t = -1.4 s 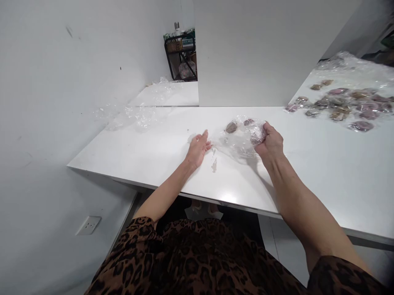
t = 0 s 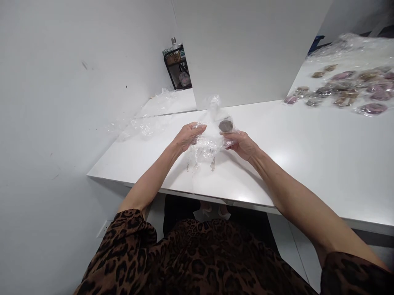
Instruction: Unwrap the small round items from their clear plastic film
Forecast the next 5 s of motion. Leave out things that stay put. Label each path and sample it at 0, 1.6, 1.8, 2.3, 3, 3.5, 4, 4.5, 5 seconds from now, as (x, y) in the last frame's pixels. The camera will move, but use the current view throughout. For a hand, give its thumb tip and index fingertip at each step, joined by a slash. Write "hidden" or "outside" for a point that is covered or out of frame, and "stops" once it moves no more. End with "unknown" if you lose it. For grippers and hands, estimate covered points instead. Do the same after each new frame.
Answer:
clear plastic film: (209, 138) (221, 128) (225, 124) (225, 133) (208, 139) (200, 140) (204, 134) (195, 128) (194, 116)
grey-brown round item: (226, 125) (233, 132) (241, 129) (233, 138) (218, 143) hidden hidden hidden (224, 133)
pink round item: hidden (225, 146) (217, 132) (208, 140) (199, 149) (213, 136) (214, 135) (213, 131) (208, 160)
left hand: (211, 126)/(203, 128) (218, 140)/(217, 144) (200, 122)/(201, 125) (206, 124)/(199, 125) (186, 141)/(189, 134) (196, 111)/(200, 108) (197, 102)/(202, 102) (175, 102)/(180, 98) (169, 83)/(186, 80)
right hand: (222, 137)/(222, 134) (231, 129)/(238, 129) (241, 126)/(243, 126) (256, 123)/(266, 114) (236, 138)/(230, 137) (230, 134)/(225, 133) (224, 130)/(225, 128) (228, 143)/(227, 151) (232, 131)/(232, 133)

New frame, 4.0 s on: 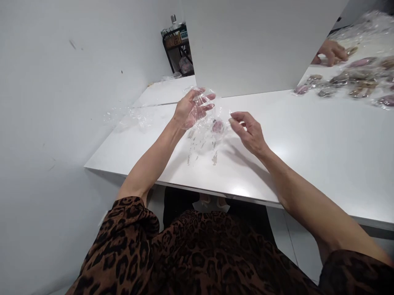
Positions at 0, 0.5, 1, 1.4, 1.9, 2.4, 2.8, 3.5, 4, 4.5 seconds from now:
clear plastic film: (208, 125) (196, 118) (197, 102) (184, 83) (187, 150) (154, 130) (137, 119) stops
grey-brown round item: hidden hidden (226, 124) (226, 124) (226, 124) (227, 125) (229, 128) (216, 152) hidden hidden
pink round item: (217, 126) (216, 121) (210, 152) (210, 152) (210, 152) (210, 152) (208, 151) hidden hidden hidden
left hand: (200, 88)/(205, 89) (175, 88)/(179, 83) (167, 64)/(187, 60) (144, 51)/(171, 48) (185, 141)/(186, 147) unknown
right hand: (229, 121)/(229, 118) (231, 135)/(229, 143) (236, 122)/(236, 125) (237, 118)/(238, 118) (208, 148)/(205, 139) (220, 129)/(225, 119) (220, 131)/(222, 129) (212, 157)/(211, 155) (319, 61)/(326, 68) (209, 106)/(214, 102)

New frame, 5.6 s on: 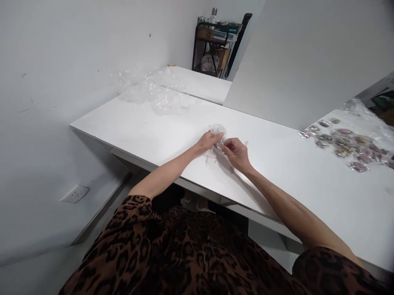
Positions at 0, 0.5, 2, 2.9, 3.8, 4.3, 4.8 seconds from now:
clear plastic film: (217, 137) (230, 148) (234, 153) (245, 142) (214, 160) (236, 157) (268, 154)
dark brown round item: hidden hidden (218, 156) (227, 145) (216, 150) (229, 147) hidden
left hand: (227, 131)/(223, 137) (223, 129)/(223, 138) (200, 157)/(190, 148) (249, 127)/(233, 136) (210, 153)/(206, 151) (222, 134)/(224, 133) (264, 123)/(259, 122)
right hand: (221, 147)/(226, 147) (248, 140)/(248, 146) (261, 151)/(259, 152) (285, 126)/(283, 135) (239, 161)/(241, 150) (239, 149)/(242, 150) (238, 148)/(242, 135)

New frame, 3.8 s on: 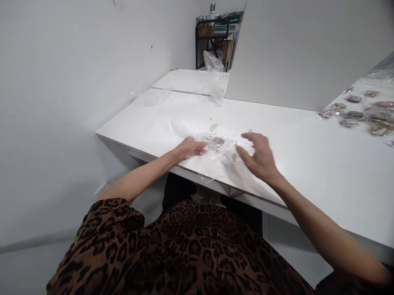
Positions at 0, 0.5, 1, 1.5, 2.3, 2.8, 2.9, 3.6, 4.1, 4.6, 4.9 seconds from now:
clear plastic film: (209, 149) (223, 141) (228, 130) (233, 109) (232, 81) (187, 89) (176, 77) (174, 94) stops
dark brown round item: (218, 142) (229, 137) hidden hidden (223, 143) (223, 143) (223, 143) (226, 144) (234, 134) (242, 135) (240, 139)
pale round item: hidden hidden hidden hidden hidden (239, 138) (241, 139) (253, 138) (261, 128) (249, 132) (245, 136)
left hand: (209, 144)/(205, 142) (213, 123)/(214, 121) (248, 105)/(243, 105) (245, 84)/(252, 82) (234, 46)/(248, 40) (169, 46)/(171, 35) (158, 38)/(159, 25) (231, 149)/(225, 140) (237, 134)/(235, 134) (245, 134)/(246, 132) (241, 133)/(241, 129)
right hand: (235, 147)/(237, 137) (236, 137)/(240, 138) (234, 136)/(240, 123) (247, 126)/(258, 116) (228, 134)/(226, 131) (235, 138)/(233, 134) (238, 139)/(239, 134) (246, 140)/(250, 134) (258, 128)/(262, 125) (251, 130)/(257, 124) (245, 132)/(244, 130)

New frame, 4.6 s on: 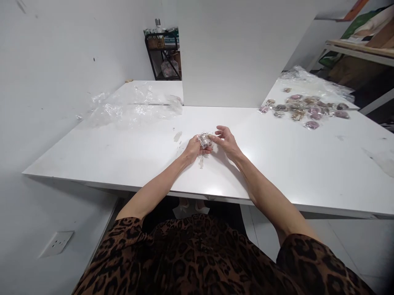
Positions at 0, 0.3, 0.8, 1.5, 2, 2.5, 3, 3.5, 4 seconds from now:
dark brown round item: (205, 141) (204, 146) (222, 140) hidden hidden hidden hidden hidden hidden
pale round item: (210, 138) (207, 142) (222, 143) hidden hidden hidden hidden hidden hidden
clear plastic film: (175, 104) (175, 104) (175, 104) (175, 104) (173, 104) (184, 115) (207, 155) (225, 160) (216, 132)
left hand: (207, 140)/(208, 138) (203, 140)/(203, 136) (198, 134)/(198, 129) (202, 138)/(205, 134) (199, 135)/(203, 127) (183, 124)/(180, 118) (194, 139)/(193, 130) (203, 154)/(203, 145) (194, 98)/(193, 106)
right hand: (210, 136)/(215, 129) (205, 140)/(205, 136) (218, 135)/(223, 136) (218, 121)/(223, 120) (174, 110)/(179, 104) (203, 97)/(209, 104) (236, 150)/(239, 154) (269, 161)/(269, 161) (262, 122)/(254, 115)

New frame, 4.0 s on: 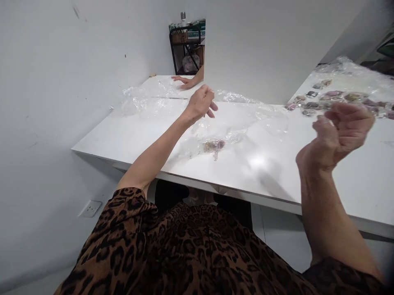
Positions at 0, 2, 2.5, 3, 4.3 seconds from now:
clear plastic film: (234, 123) hidden (220, 71) (139, 85) (129, 94)
tan round item: (209, 147) (184, 138) (184, 138) (184, 138) hidden
right hand: (284, 115)/(276, 108) (198, 122)/(207, 86) (219, 50)/(225, 56) (219, 156)/(220, 146) unknown

